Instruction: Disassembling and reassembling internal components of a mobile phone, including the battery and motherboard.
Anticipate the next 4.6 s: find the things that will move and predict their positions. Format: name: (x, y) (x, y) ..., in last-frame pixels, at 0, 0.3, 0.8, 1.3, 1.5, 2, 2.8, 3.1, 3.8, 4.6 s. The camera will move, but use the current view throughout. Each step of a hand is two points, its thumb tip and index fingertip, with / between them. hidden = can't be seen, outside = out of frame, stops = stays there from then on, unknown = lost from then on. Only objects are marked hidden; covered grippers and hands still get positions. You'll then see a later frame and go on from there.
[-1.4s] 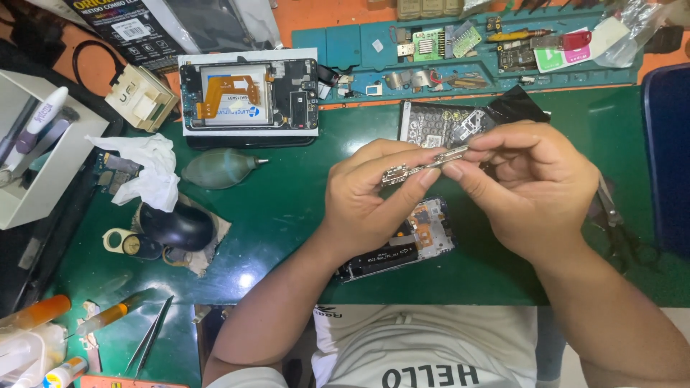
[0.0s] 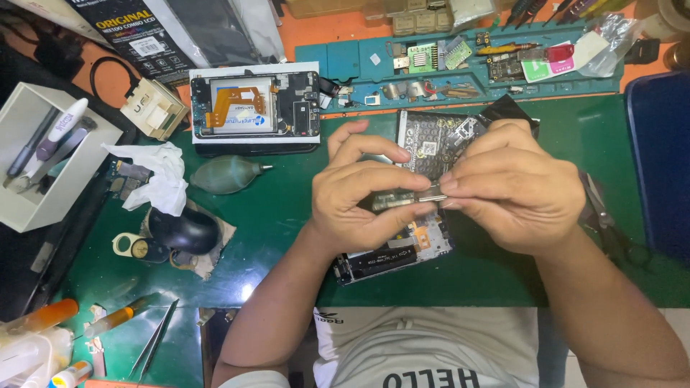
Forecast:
phone motherboard: (412, 198) (412, 200) (412, 197) (418, 200) (420, 204) (434, 201) (435, 206) (400, 159) (419, 147) (429, 150)
left hand: (434, 203)/(422, 185) (430, 197)/(422, 194) (430, 208)/(390, 183) (434, 219)/(418, 207) (440, 222)/(425, 211) (433, 199)/(434, 194) (430, 192)/(427, 200) (400, 165)/(401, 172) (404, 155)/(389, 128) (402, 161)/(395, 163)
right hand: (442, 200)/(446, 192) (444, 199)/(447, 194) (453, 200)/(453, 191) (432, 207)/(440, 203) (441, 207)/(439, 204) (445, 201)/(450, 195) (445, 210)/(452, 208) (469, 172)/(504, 114) (459, 150)/(482, 87) (460, 150)/(463, 156)

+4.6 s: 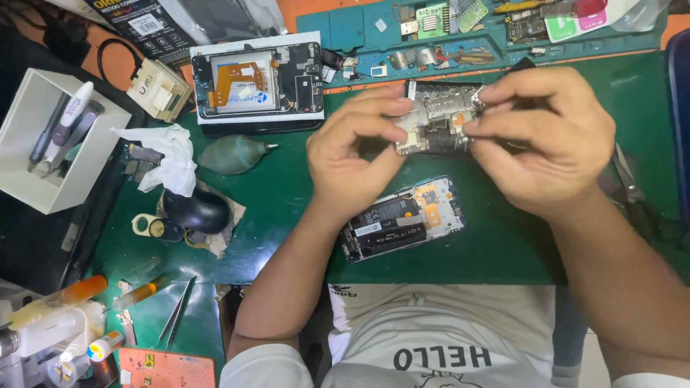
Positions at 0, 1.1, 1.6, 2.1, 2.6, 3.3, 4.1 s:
phone motherboard: (437, 121) (441, 115) (442, 114) (435, 129) (434, 131) (644, 16) (634, 28)
opened phone body with black battery: (401, 220) (401, 220) (401, 220) (401, 220) (401, 220) (401, 220) (427, 169)
left hand: (407, 133)/(399, 135) (429, 146)/(403, 102) (429, 149)/(402, 104) (410, 154)/(401, 158) (410, 154)/(401, 158) (435, 237)/(422, 178) (448, 237)/(445, 131)
right hand: (470, 119)/(474, 125) (473, 118)/(496, 67) (474, 116)/(484, 83) (471, 131)/(480, 133) (467, 128)/(486, 120) (673, 17)/(678, 17) (664, 38)/outside

